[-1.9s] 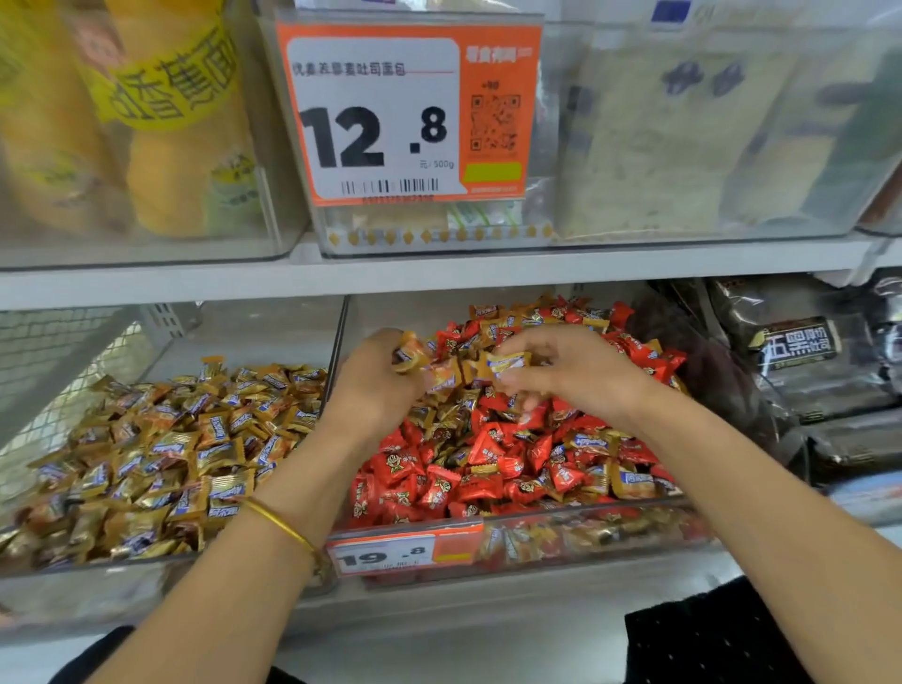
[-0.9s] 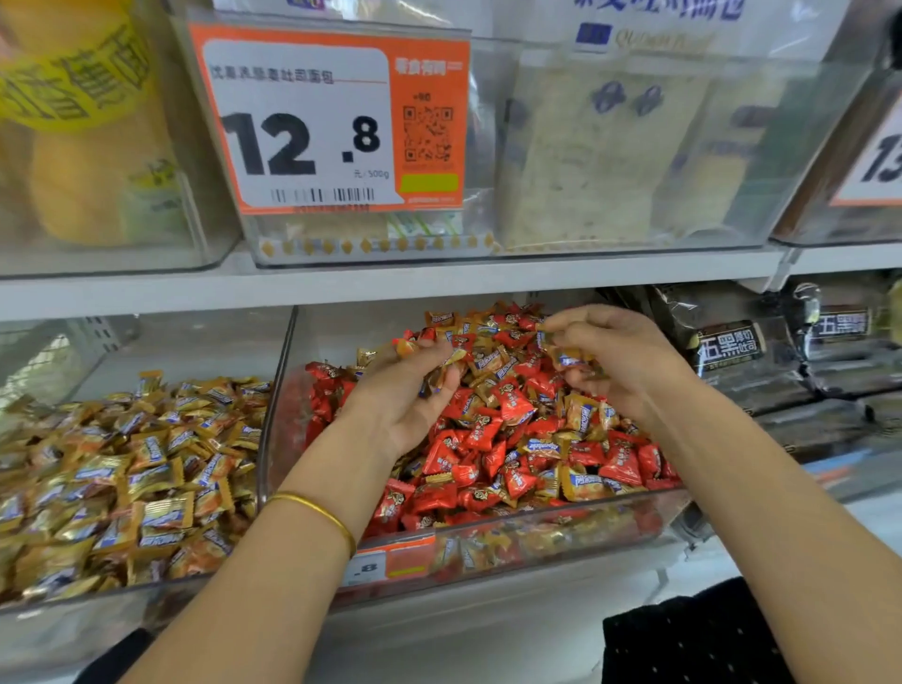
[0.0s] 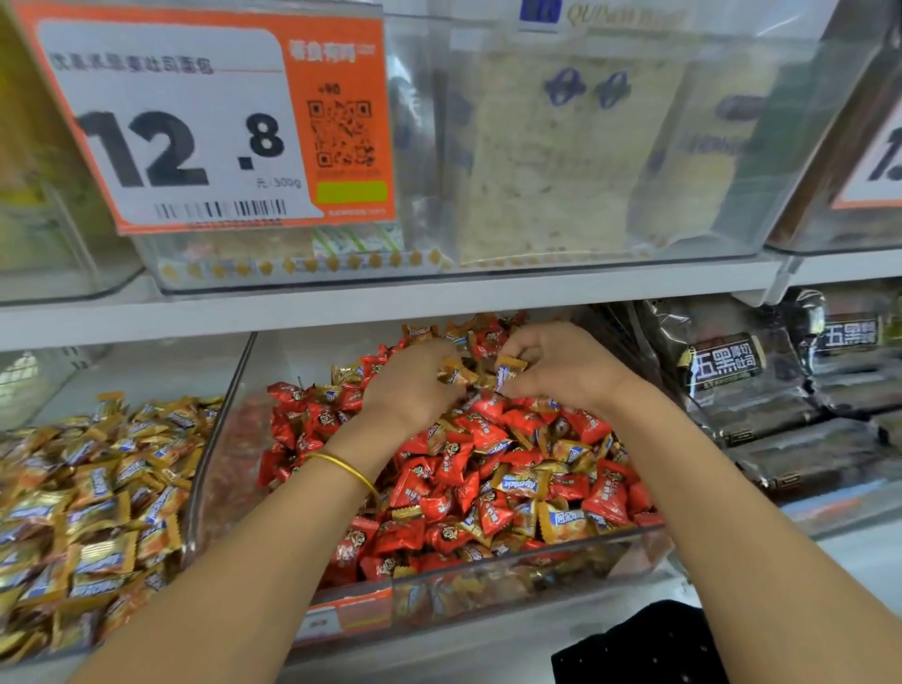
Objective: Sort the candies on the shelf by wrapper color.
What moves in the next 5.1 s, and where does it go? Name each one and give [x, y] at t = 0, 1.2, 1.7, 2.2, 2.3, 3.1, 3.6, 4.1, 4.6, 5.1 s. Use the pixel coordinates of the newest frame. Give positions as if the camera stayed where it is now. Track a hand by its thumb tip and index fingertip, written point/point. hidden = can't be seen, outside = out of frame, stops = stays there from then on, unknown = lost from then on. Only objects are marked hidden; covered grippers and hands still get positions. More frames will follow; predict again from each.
handful of gold-wrapped candies: [454, 372] [376, 371] [259, 395] [30, 479] [31, 521] hidden hidden hidden hidden hidden
handful of gold-wrapped candies: [509, 369] [455, 385] [418, 371] [110, 457] [110, 475] hidden hidden hidden hidden hidden
handful of gold-wrapped candies: hidden hidden hidden hidden hidden hidden hidden [360, 395] [433, 418] [497, 438]
left hand: [463, 380]/[461, 349] [392, 354]/[378, 351] [276, 383]/[265, 388] outside/[51, 398] outside/[49, 383] [391, 485]/[390, 409] [386, 489]/[389, 431] [371, 397]/[370, 369] [442, 383]/[437, 384] [520, 455]/[539, 435]
right hand: [499, 391]/[497, 370] [438, 413]/[431, 366] [375, 375]/[386, 348] outside/[57, 356] outside/[84, 345] [409, 408]/[386, 402] [439, 401]/[412, 399] [442, 377]/[412, 363] [572, 405]/[546, 404] [549, 509]/[551, 494]

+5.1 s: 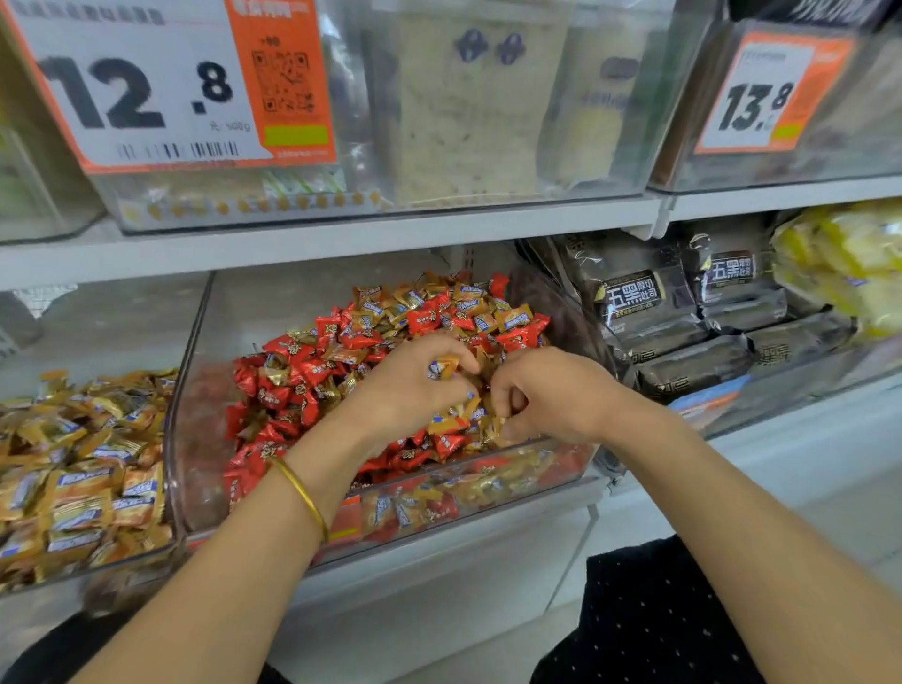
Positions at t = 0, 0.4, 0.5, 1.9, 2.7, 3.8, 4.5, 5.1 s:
handful of gold-wrapped candies: [445, 371] [386, 328] [393, 339] [423, 368] [459, 371] [415, 335] [331, 350] hidden
handful of gold-wrapped candies: hidden hidden hidden [508, 357] [496, 360] [488, 371] [410, 341] hidden
left hand: [466, 383]/[482, 365] [404, 333]/[415, 320] [416, 336]/[443, 336] [432, 345]/[425, 349] [473, 379]/[474, 359] [445, 331]/[437, 315] [357, 342]/[356, 322] outside
right hand: [494, 428]/[495, 416] [492, 373]/[473, 380] [473, 400]/[458, 391] [511, 344]/[522, 353] [478, 364]/[484, 348] [468, 392]/[467, 355] [394, 327]/[393, 312] [13, 371]/[50, 334]

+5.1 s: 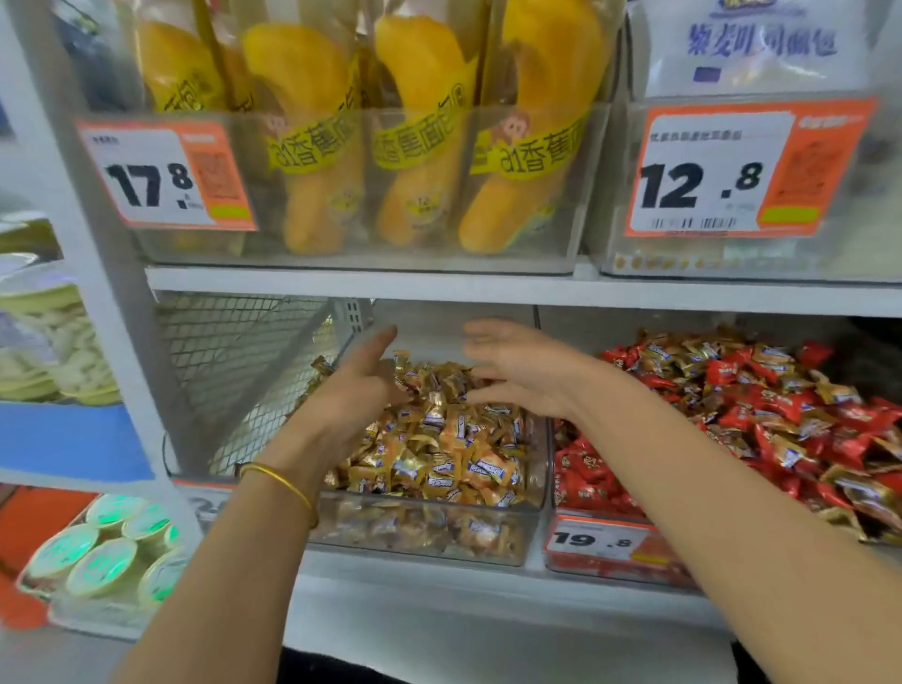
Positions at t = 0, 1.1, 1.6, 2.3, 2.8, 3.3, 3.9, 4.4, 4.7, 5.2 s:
handful of gold-wrapped candies: hidden [605, 359] [650, 403] [628, 366] [644, 380] [648, 375] [653, 369] [659, 407] [667, 401] [679, 391]
handful of gold-wrapped candies: hidden hidden hidden [700, 385] [754, 366] [762, 372] [746, 396] [734, 415] [727, 425] [758, 379]
left hand: [404, 395]/[403, 322] [590, 356]/[617, 330] [669, 414]/[648, 381] [640, 373]/[652, 361] [644, 346]/[654, 350] [663, 411]/[645, 394] [676, 363]/[677, 379] [677, 419]/[674, 415] [690, 389]/[702, 383] [680, 388]/[666, 388]
right hand: [455, 352]/[458, 330] [699, 438]/[690, 421] [760, 404]/[721, 378] [691, 402]/[678, 384] [751, 352]/[749, 351] [734, 357]/[737, 351] [708, 417]/[714, 418] [720, 392]/[707, 392] [723, 432]/[698, 409] [724, 383]/[717, 377]

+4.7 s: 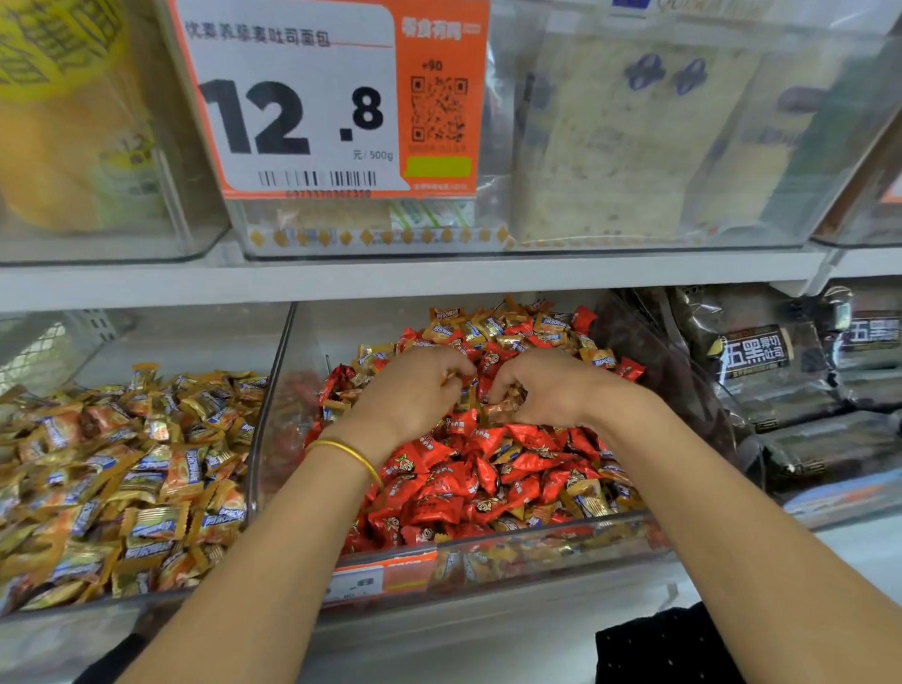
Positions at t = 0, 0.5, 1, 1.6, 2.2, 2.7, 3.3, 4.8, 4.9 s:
handful of gold-wrapped candies: [440, 389] [454, 375] [458, 380] [72, 451] hidden hidden hidden hidden hidden
handful of gold-wrapped candies: [505, 403] [522, 354] [542, 362] [164, 398] hidden hidden hidden hidden hidden
handful of gold-wrapped candies: hidden hidden hidden hidden hidden hidden [423, 390] [426, 442] [415, 420]
left hand: [462, 373]/[478, 363] [454, 373]/[441, 374] [461, 365]/[449, 363] [115, 422]/[89, 418] [249, 372]/[272, 338] [478, 317]/[458, 305] [445, 409]/[453, 388] [450, 480]/[472, 397] [440, 443]/[449, 381]
right hand: [498, 413]/[481, 390] [491, 363]/[489, 356] [507, 322]/[507, 351] [77, 367]/[110, 371] [357, 380]/[330, 362] [516, 303]/[513, 298] [486, 392]/[460, 389] [495, 324]/[507, 361] [486, 365]/[489, 369]

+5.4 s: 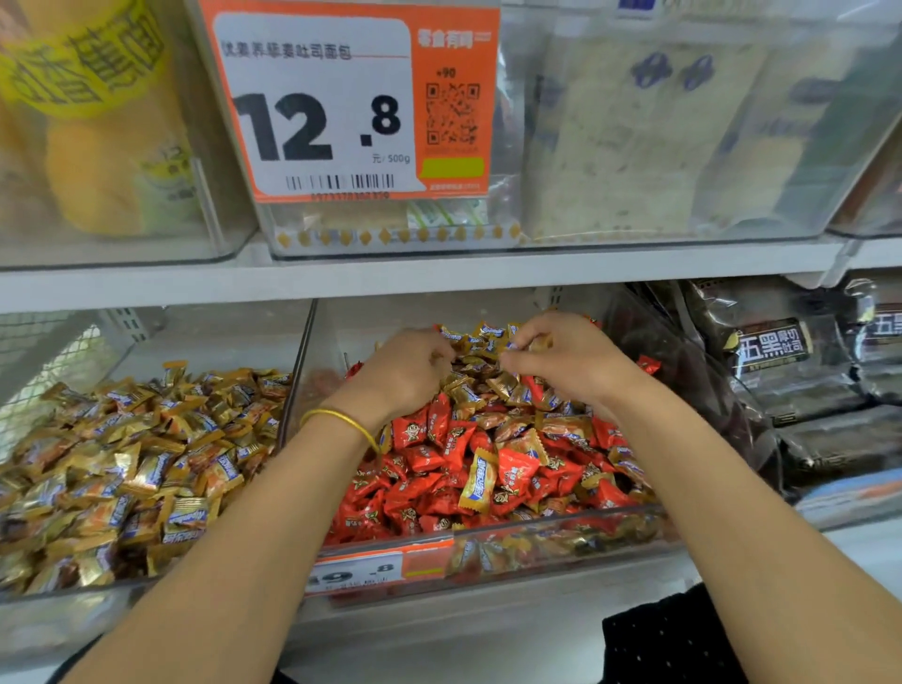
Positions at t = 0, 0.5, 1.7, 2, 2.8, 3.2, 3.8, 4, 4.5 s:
handful of gold-wrapped candies: [444, 393] [454, 377] [431, 387] [417, 376] [367, 335] [292, 353] hidden hidden hidden
handful of gold-wrapped candies: [524, 346] [509, 367] [458, 364] [450, 371] [476, 338] [393, 361] hidden hidden hidden
left hand: [448, 356]/[453, 353] [473, 390]/[461, 372] [445, 391]/[438, 380] [424, 398]/[418, 393] [394, 336]/[392, 337] [311, 351]/[291, 348] [71, 332]/[115, 328] [179, 335]/[204, 313] [529, 437]/[529, 384]
right hand: [496, 353]/[505, 350] [504, 378]/[484, 361] [442, 385]/[441, 356] [456, 395]/[435, 356] [457, 322]/[462, 313] [372, 343]/[368, 330] [205, 367]/[234, 323] [284, 384]/[260, 336] [586, 382]/[565, 373]

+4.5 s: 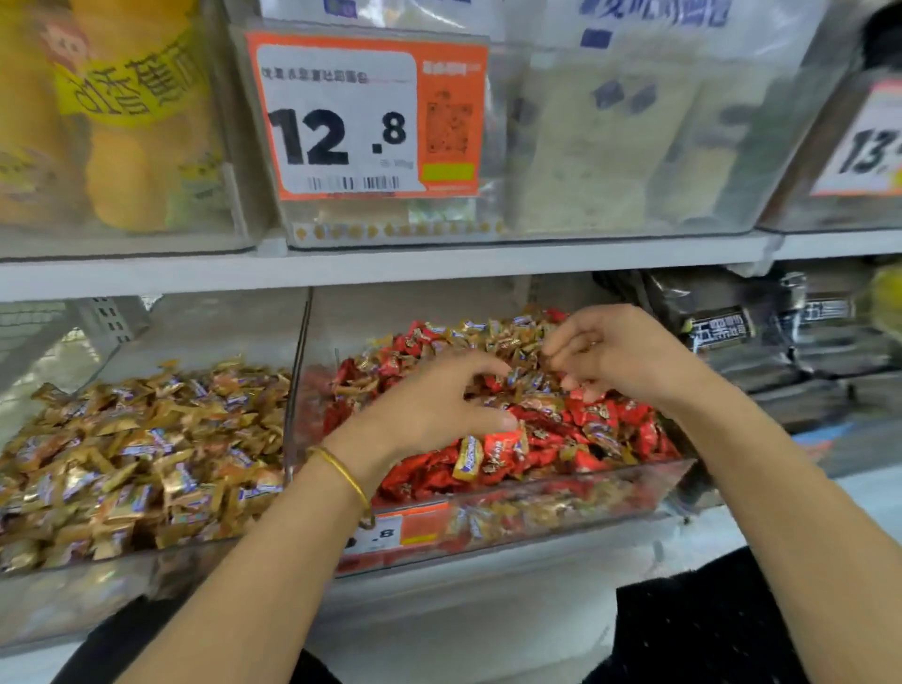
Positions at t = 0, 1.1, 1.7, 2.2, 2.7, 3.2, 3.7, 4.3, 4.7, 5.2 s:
handful of gold-wrapped candies: hidden [457, 345] [465, 357] [428, 411] [428, 386] [492, 441] [481, 415] [451, 373] [490, 378] hidden
handful of gold-wrapped candies: hidden [544, 365] [554, 351] [510, 361] [516, 400] [526, 370] [545, 373] [536, 400] [565, 336] [519, 356]
left hand: [515, 414]/[514, 369] [478, 346]/[473, 333] [488, 361]/[512, 352] [452, 431]/[481, 426] [452, 397]/[448, 385] [508, 455]/[506, 417] [494, 409]/[482, 414] [461, 358]/[445, 348] [515, 399]/[516, 391] [505, 400]/[503, 387]
right hand: [564, 366]/[546, 358] [536, 383]/[526, 358] [537, 341]/[528, 323] [503, 335]/[471, 324] [499, 427]/[488, 404] [509, 370]/[520, 368] [556, 355]/[543, 352] [518, 422]/[512, 404] [551, 347]/[549, 342] [506, 372]/[500, 347]

